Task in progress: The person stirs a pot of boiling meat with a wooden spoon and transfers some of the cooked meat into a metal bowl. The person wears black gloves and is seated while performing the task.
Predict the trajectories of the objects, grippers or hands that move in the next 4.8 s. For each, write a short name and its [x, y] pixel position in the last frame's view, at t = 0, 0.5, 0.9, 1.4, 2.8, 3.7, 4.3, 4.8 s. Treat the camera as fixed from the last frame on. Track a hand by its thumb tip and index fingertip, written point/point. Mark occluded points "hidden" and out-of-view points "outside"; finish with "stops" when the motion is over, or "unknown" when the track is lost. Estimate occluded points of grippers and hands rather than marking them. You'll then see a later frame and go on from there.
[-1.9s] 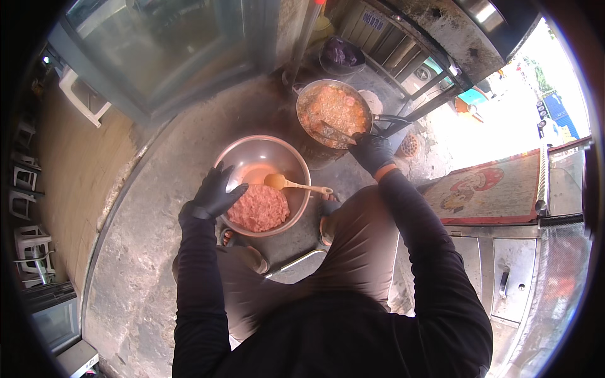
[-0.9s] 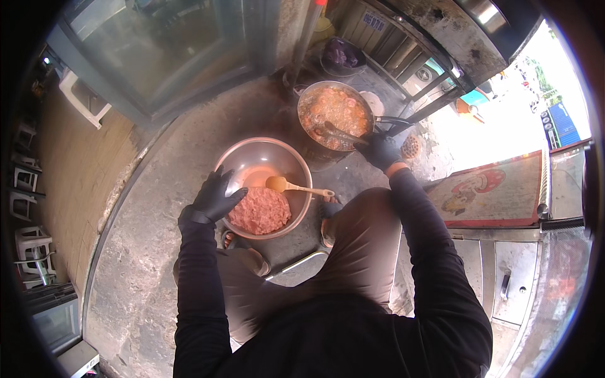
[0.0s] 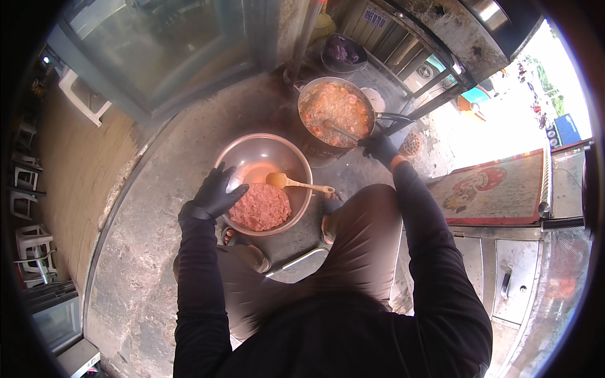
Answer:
metal tongs: [344, 132] [336, 123] [340, 126] [340, 126] [353, 110] [395, 100] [394, 98] [509, 23]
fried meat piece: hidden hidden hidden hidden [334, 97] [376, 74] [374, 71] outside
right hand: [361, 142]/[361, 146] [356, 132]/[361, 132] [358, 136]/[356, 142] [358, 134]/[358, 141] [367, 125]/[368, 125] [407, 122]/[409, 120] [407, 121]/[405, 117] [513, 43]/[513, 43]

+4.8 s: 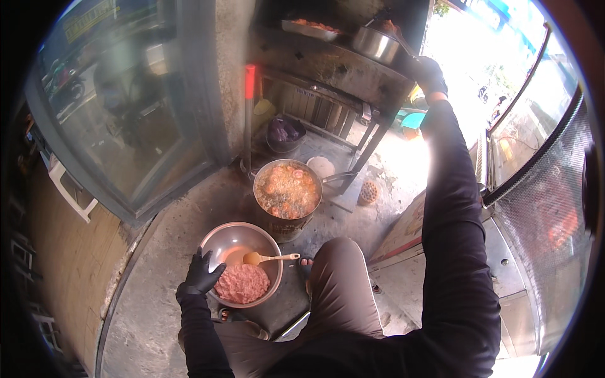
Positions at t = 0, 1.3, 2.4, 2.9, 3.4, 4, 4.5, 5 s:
metal tongs: [403, 43] [301, 204] [282, 202] [282, 203] [301, 198] [314, 202] [309, 208] [284, 189]
right hand: [411, 60]/[413, 59] [316, 210]/[319, 208] [301, 208]/[299, 208] [293, 207]/[299, 205] [314, 205]/[320, 200] [328, 205]/[334, 200] [324, 213]/[331, 207] [298, 197]/[304, 193]

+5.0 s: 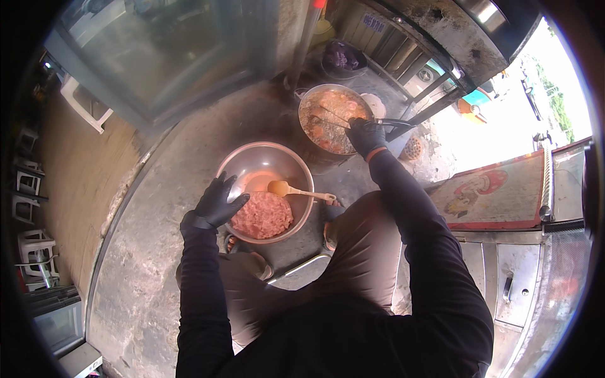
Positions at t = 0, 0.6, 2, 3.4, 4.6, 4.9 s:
metal tongs: [334, 118] [333, 124] [333, 137] [360, 146] [352, 142] [346, 147]
right hand: [347, 131]/[355, 128] [348, 138]/[344, 138] [347, 145]/[353, 144] [372, 154]/[380, 149] [371, 155]/[372, 157] [364, 156]/[366, 159]

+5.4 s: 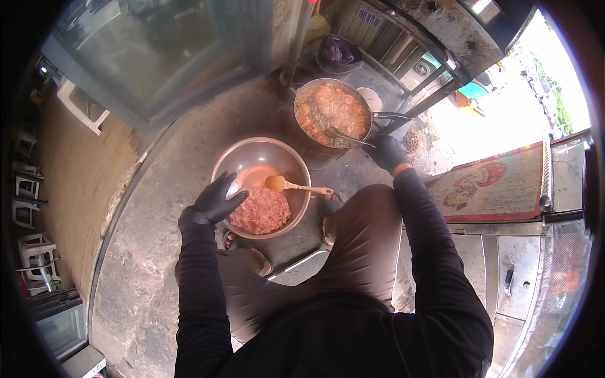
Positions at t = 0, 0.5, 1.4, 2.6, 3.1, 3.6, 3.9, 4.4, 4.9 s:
metal tongs: [351, 139] [352, 141] [363, 135] [353, 125] [349, 125] [343, 117] [343, 122] [337, 122] [335, 106]
right hand: [369, 145]/[371, 142] [366, 156]/[361, 156] [381, 146]/[385, 144] [365, 139]/[366, 137] [366, 134]/[369, 131] [357, 126]/[357, 134] [358, 130]/[362, 129] [353, 130]/[357, 128] [348, 120]/[343, 121]

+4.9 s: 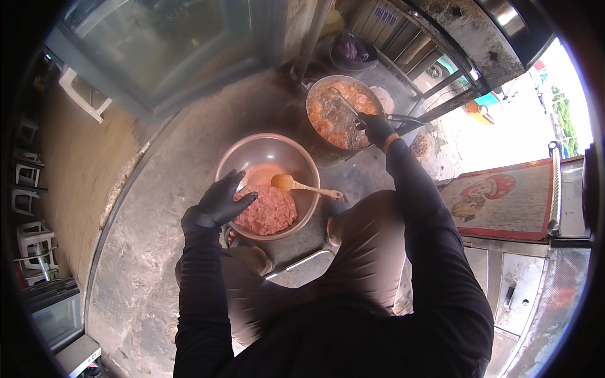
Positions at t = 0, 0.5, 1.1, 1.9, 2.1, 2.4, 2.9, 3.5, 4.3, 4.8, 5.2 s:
metal tongs: [348, 105] [350, 104] [351, 118] [359, 112] [353, 114] [352, 128] [352, 127] [366, 120] [349, 113] [355, 100] [355, 103]
right hand: [360, 120]/[355, 121] [359, 118]/[363, 120] [367, 129]/[362, 128] [369, 124]/[375, 124] [370, 127]/[375, 124] [369, 138]/[373, 133] [370, 136]/[375, 133] [376, 130]/[381, 130] [363, 122]/[368, 120] [365, 117]/[366, 116] [364, 117]/[368, 118]

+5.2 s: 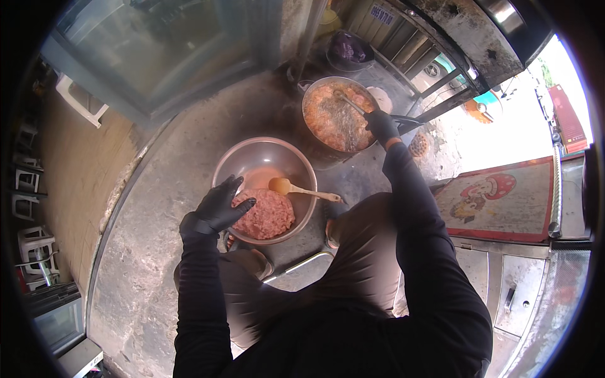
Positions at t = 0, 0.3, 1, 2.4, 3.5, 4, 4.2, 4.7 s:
metal tongs: [353, 104] [362, 97] [377, 139] [372, 120] [374, 134] [373, 133] [371, 135] [374, 130]
right hand: [362, 118]/[366, 119] [375, 111]/[379, 112] [393, 135]/[396, 132] [389, 134]/[393, 131] [388, 151]/[384, 149] [391, 149]/[387, 150] [388, 149]/[387, 148] [392, 143]/[394, 137]

